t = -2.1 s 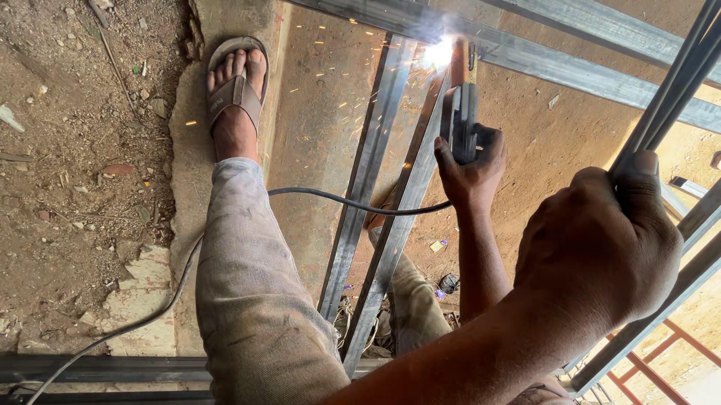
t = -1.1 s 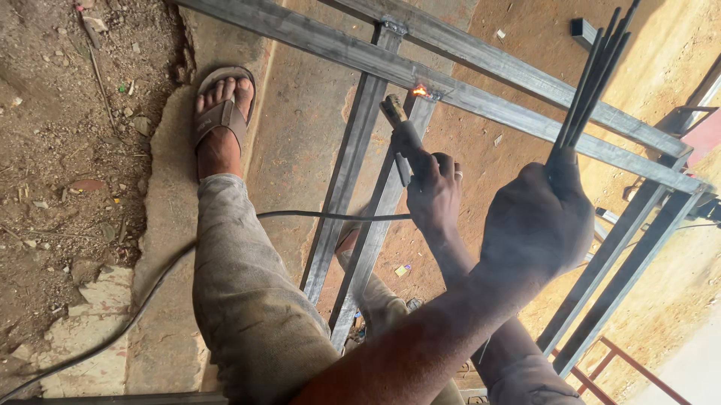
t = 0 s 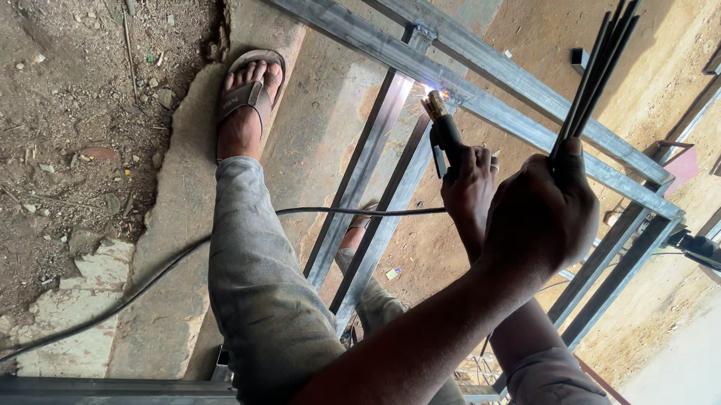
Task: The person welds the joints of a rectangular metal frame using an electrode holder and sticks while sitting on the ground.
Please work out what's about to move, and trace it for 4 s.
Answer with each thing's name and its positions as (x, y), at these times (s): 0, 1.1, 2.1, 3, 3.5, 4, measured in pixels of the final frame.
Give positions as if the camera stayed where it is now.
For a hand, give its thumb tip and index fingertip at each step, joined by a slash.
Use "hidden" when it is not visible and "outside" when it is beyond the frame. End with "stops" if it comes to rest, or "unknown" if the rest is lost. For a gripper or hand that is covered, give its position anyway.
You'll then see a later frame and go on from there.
black and orange electrode holder with cable: (446, 135) (538, 301) (509, 328) (606, 303) (720, 316) (617, 270)
bundle of welding rods: (580, 113) (396, 330) outside (692, 249) outside (656, 255)
left hand: (578, 141)/(558, 184) (385, 296)/(412, 309) outside (700, 261)/(662, 258) outside/(713, 246) (660, 260)/(642, 260)
right hand: (454, 170)/(461, 146) (556, 294)/(542, 289) (527, 323)/(508, 314) (614, 303)/(600, 294) outside/(716, 302) (629, 264)/(618, 260)

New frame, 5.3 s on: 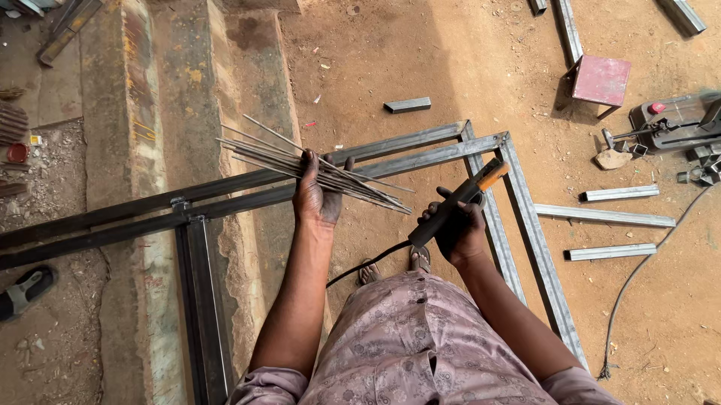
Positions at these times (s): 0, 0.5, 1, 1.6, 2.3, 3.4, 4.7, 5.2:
black and orange electrode holder with cable: (456, 204) (423, 222) (419, 230) (424, 230) (459, 201) (569, 264) (496, 186) (508, 179)
bundle of welding rods: (314, 173) (299, 194) (293, 186) (277, 181) (327, 219) (324, 117) (373, 182) (397, 171)
single welding rod: (327, 161) (315, 170) (315, 166) (311, 166) (523, 140) (626, 192) (503, 140) (513, 133)
left hand: (310, 156)/(311, 155) (305, 170)/(309, 167) (312, 167)/(316, 164) (319, 175)/(329, 174) (342, 225)/(346, 231) (347, 139)/(321, 145) (382, 194)/(371, 198) (402, 159)/(388, 172)
right hand: (460, 205)/(438, 190) (449, 214)/(404, 210) (447, 230)/(405, 214) (431, 237)/(424, 216) (497, 200)/(447, 187) (593, 247)/(577, 248) (468, 208)/(512, 197) (478, 196)/(523, 192)

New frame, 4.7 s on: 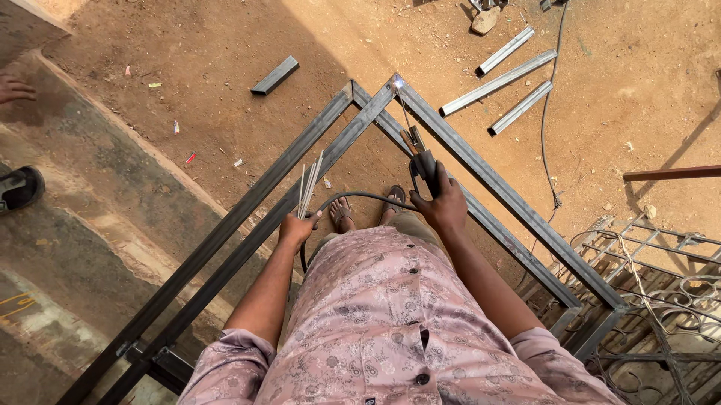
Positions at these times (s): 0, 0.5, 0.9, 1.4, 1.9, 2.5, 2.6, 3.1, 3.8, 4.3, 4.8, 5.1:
black and orange electrode holder with cable: (424, 161) (430, 146) (431, 146) (431, 137) stops
bundle of welding rods: (304, 208) (321, 188) (334, 167) (346, 156) (354, 149) (346, 152) (346, 154) (348, 154) (346, 155) stops
single welding rod: (404, 111) (409, 98) (410, 101) (411, 94) (414, 97) (413, 100) (413, 100) (413, 94) (413, 89) (413, 95) (413, 89) (411, 95)
left hand: (321, 215)/(313, 223) (320, 179)/(312, 190) (341, 147)/(343, 170) (347, 135)/(355, 154) (341, 142)/(369, 149) (340, 147)/(358, 164) (339, 146)/(358, 165) (348, 144)/(356, 167) (348, 144)/(354, 168) (349, 145)/(355, 168) (344, 145)/(355, 150) (343, 144)/(359, 154)
right hand: (412, 197)/(443, 162) (413, 179)/(449, 151) (414, 181)/(448, 151) (415, 173)/(450, 143) (420, 171)/(456, 144) (423, 175)/(457, 148) (423, 176)/(455, 149) stops

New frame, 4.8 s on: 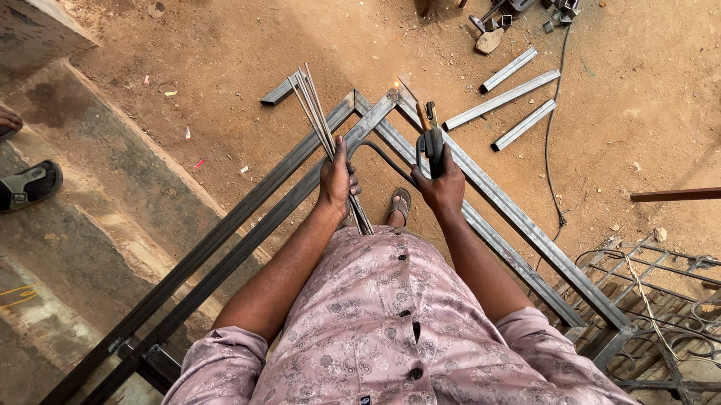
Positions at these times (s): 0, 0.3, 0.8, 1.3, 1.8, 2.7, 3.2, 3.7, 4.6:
left hand: (338, 140)/(350, 148) (337, 139)/(354, 152) (336, 140)/(347, 164) (341, 143)/(346, 170) (338, 147)/(350, 169) (332, 147)/(342, 171) stops

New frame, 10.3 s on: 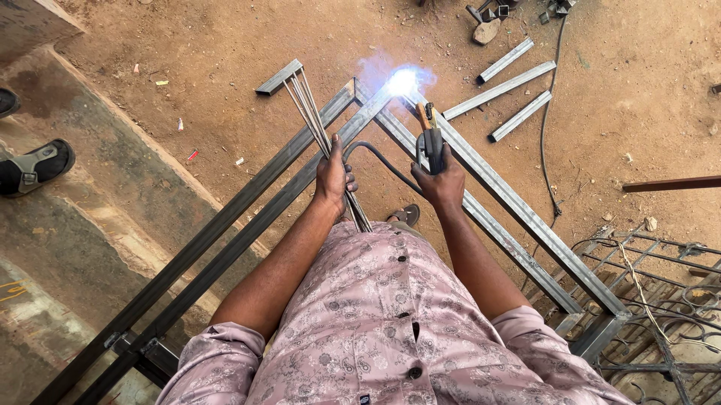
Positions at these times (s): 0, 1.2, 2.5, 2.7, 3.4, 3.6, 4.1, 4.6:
black and orange electrode holder with cable: (430, 139) (432, 127) (431, 126) (433, 125) (405, 116) (404, 109) stops
bundle of welding rods: (332, 151) (327, 153) (324, 157) (324, 157) (324, 153) (329, 152) (319, 155) (312, 156)
single welding rod: (412, 98) (413, 89) (412, 87) (413, 86) (376, 83) stops
left hand: (333, 136)/(339, 160) (329, 136)/(342, 154) (326, 141)/(337, 152) (325, 141)/(334, 157) (319, 142)/(336, 160) (320, 144)/(340, 161) (312, 150)/(335, 161) (308, 147)/(325, 164)
right hand: (414, 169)/(449, 148) (415, 156)/(449, 134) (414, 156)/(448, 132) (416, 154)/(450, 132) (399, 149)/(426, 118) (398, 144)/(423, 113) stops

